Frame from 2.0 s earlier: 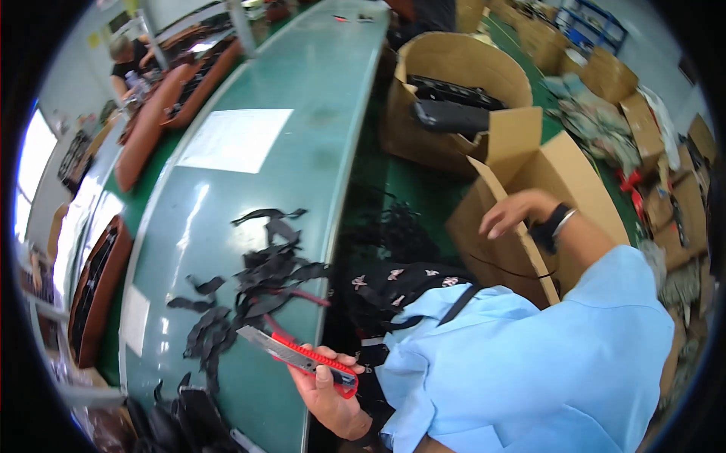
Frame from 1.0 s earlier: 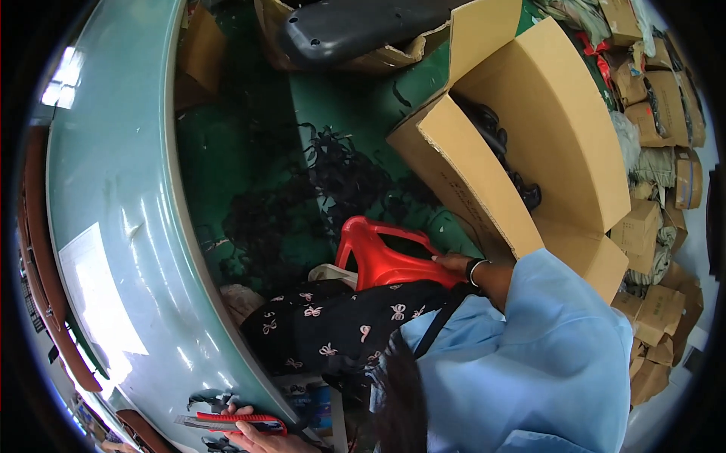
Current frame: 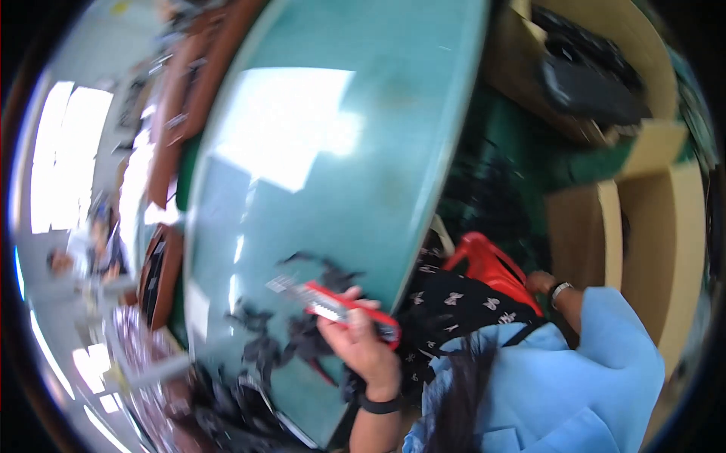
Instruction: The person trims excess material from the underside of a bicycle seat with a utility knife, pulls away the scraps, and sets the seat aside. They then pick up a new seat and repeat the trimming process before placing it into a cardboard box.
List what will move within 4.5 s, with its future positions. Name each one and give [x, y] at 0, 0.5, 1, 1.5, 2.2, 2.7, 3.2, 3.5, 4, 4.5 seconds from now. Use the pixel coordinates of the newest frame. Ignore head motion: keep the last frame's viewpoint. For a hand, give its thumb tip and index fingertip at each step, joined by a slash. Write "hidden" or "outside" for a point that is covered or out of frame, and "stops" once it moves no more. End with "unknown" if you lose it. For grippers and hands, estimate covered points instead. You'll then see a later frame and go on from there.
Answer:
red utility knife: [340, 310] [353, 434] [361, 427] [334, 423] [355, 439] [358, 442] [281, 407] [275, 403] [265, 397] [265, 397]
red-handled cutting pliers: [312, 357] [312, 357] [328, 324] [330, 396] [353, 404] [364, 404] outside outside [305, 451] hidden
black trim scrap: hidden hidden hidden [330, 396] [356, 404] [367, 410] outside hidden hidden hidden
left hand: [359, 311]/[343, 299] [377, 407]/[361, 401] [385, 404]/[370, 397] [370, 406]/[347, 393] [389, 430]/[367, 409] [387, 434]/[366, 411] [303, 404]/[287, 395] outside outside outside
right hand: [526, 292]/[528, 289] [409, 397]/[403, 385] [354, 323]/[336, 320] [336, 397]/[341, 394] [374, 412]/[361, 404] [377, 418]/[375, 411] outside outside outside/[314, 450] [280, 442]/[249, 432]

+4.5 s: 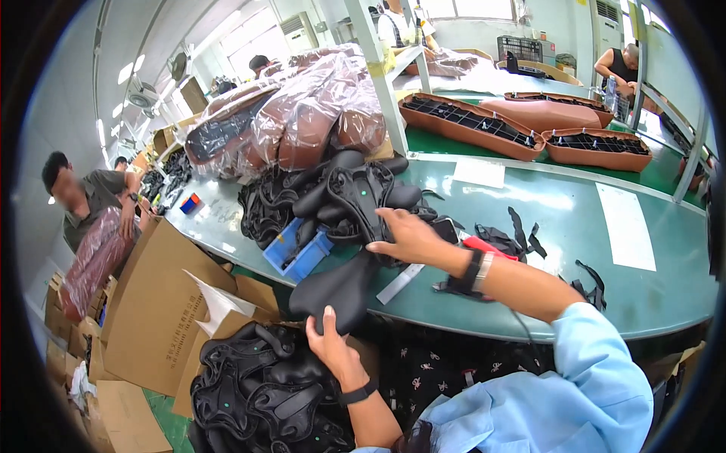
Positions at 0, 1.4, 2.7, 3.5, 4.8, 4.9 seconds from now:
black bicycle seat: [337, 292] [569, 253] stops
black bicycle seat: [363, 202] [618, 229] stops
pair of black bicycle seats: [327, 187] [328, 188] [337, 143] [581, 183] [544, 190] [544, 190]
black bicycle seat: hidden [389, 194] [428, 150] [647, 250] stops
black bicycle seat: hidden [372, 165] [372, 165] [372, 165] [368, 163] [416, 122]
left hand: [324, 311]/[311, 314] [322, 227]/[288, 201] [307, 168]/[290, 156] [563, 201]/[541, 195] [303, 186]/[296, 169] [306, 188]/[299, 182]
right hand: [372, 255]/[377, 216] [375, 244]/[332, 200] [421, 163]/[398, 150] [641, 277]/[643, 255] [404, 171]/[408, 154] [461, 146]/[462, 122]

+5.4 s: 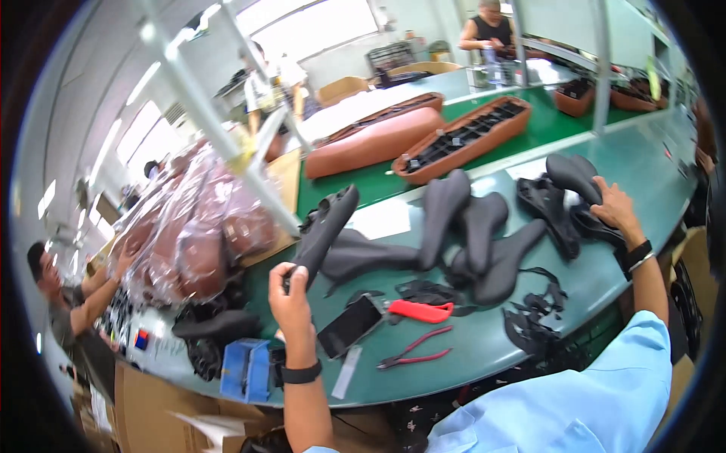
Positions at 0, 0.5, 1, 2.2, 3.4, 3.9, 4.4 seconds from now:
black bicycle seat: [573, 177] [598, 192] hidden hidden hidden hidden hidden
black bicycle seat: [323, 236] [500, 196] [500, 196] [500, 196] hidden hidden hidden
black bicycle seat: [216, 326] [216, 326] [216, 326] [576, 170] hidden hidden hidden
black bicycle seat: [204, 353] [204, 353] [204, 353] [433, 212] [402, 231] [402, 231] hidden
black bicycle seat: hidden hidden hidden [200, 337] [212, 341] [198, 325] [139, 341]
black bicycle seat: hidden hidden hidden [217, 306] [229, 312] [234, 304] [264, 283]
left hand: [299, 268]/[296, 268] [511, 253]/[491, 222] [157, 332]/[156, 332] [406, 227]/[404, 233] [206, 349]/[209, 353] [195, 336]/[199, 340] [162, 354]/[149, 344]
right hand: [595, 210]/[595, 177] [603, 229]/[606, 203] [310, 332]/[277, 306] [583, 165]/[577, 152] [227, 303]/[244, 279] [234, 289]/[247, 283] [257, 260]/[272, 252]

